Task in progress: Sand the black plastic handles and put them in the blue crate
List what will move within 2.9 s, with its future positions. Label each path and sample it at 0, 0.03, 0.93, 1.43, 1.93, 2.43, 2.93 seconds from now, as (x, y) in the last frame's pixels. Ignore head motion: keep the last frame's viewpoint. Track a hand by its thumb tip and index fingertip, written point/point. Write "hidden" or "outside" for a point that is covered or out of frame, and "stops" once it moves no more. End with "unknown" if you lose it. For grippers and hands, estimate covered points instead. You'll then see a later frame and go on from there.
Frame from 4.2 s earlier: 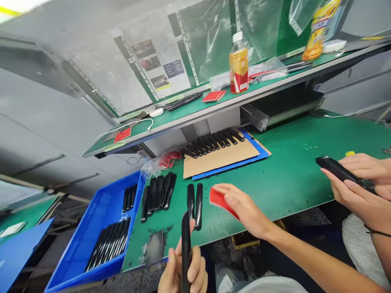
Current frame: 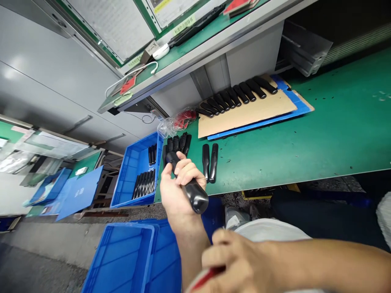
red and grey sanding pad: (205, 279) (213, 280) outside (222, 254) (216, 218) (251, 182) (248, 162)
black plastic handle: (188, 184) (185, 182) (194, 192) (178, 203) (170, 189) (193, 148) (193, 150)
left hand: (172, 163)/(176, 154) (168, 163)/(175, 155) (181, 164)/(187, 156) (167, 167)/(168, 164) (161, 173)/(159, 173) (197, 149)/(192, 148) (206, 157)/(202, 153)
right hand: outside/(197, 288) outside/(206, 283) outside/(196, 285) (231, 271)/(209, 252) (226, 221)/(209, 213) (248, 187)/(244, 173) (245, 164)/(247, 156)

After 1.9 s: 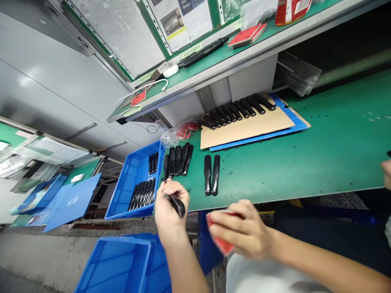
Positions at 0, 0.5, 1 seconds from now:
red and grey sanding pad: (222, 233) (255, 195) (250, 174)
black plastic handle: (175, 200) (195, 158) (196, 160)
left hand: (166, 183)/(165, 183) (199, 160)/(194, 158) (208, 168)/(205, 163)
right hand: (233, 236)/(216, 227) (251, 200)/(247, 186) (247, 176)/(249, 168)

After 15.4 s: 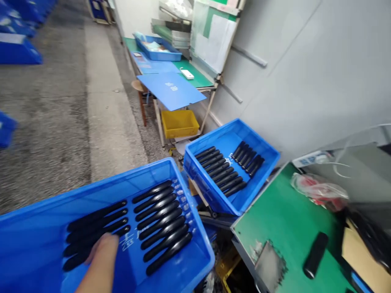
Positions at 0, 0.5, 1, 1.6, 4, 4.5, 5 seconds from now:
red and grey sanding pad: hidden hidden outside outside hidden (339, 290) (339, 290)
black plastic handle: (316, 255) (316, 255) (322, 250) outside (246, 149) (256, 218) (248, 253)
black plastic handle: hidden outside outside outside hidden (341, 284) (281, 291)

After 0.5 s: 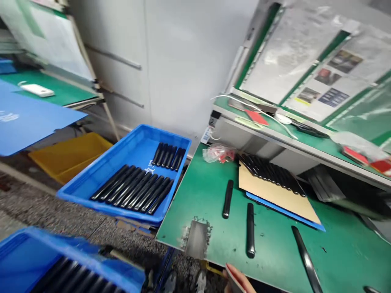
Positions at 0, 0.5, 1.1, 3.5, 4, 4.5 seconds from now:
red and grey sanding pad: hidden outside (290, 276) hidden (238, 210) (238, 210)
black plastic handle: (228, 199) (229, 192) (246, 220) (158, 150) (168, 211) (173, 246)
black plastic handle: (250, 230) (250, 230) (253, 228) hidden (229, 210) (207, 248)

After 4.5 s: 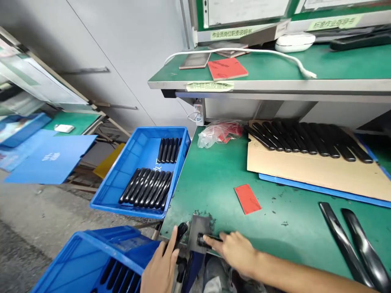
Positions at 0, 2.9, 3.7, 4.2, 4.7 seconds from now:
red and grey sanding pad: (247, 199) outside outside outside hidden
long black plastic handle: (343, 243) (342, 234) (328, 286) outside outside
left hand: (174, 248)/(175, 225) (364, 246)/(344, 215) outside outside outside
right hand: (226, 241)/(205, 230) outside outside unknown

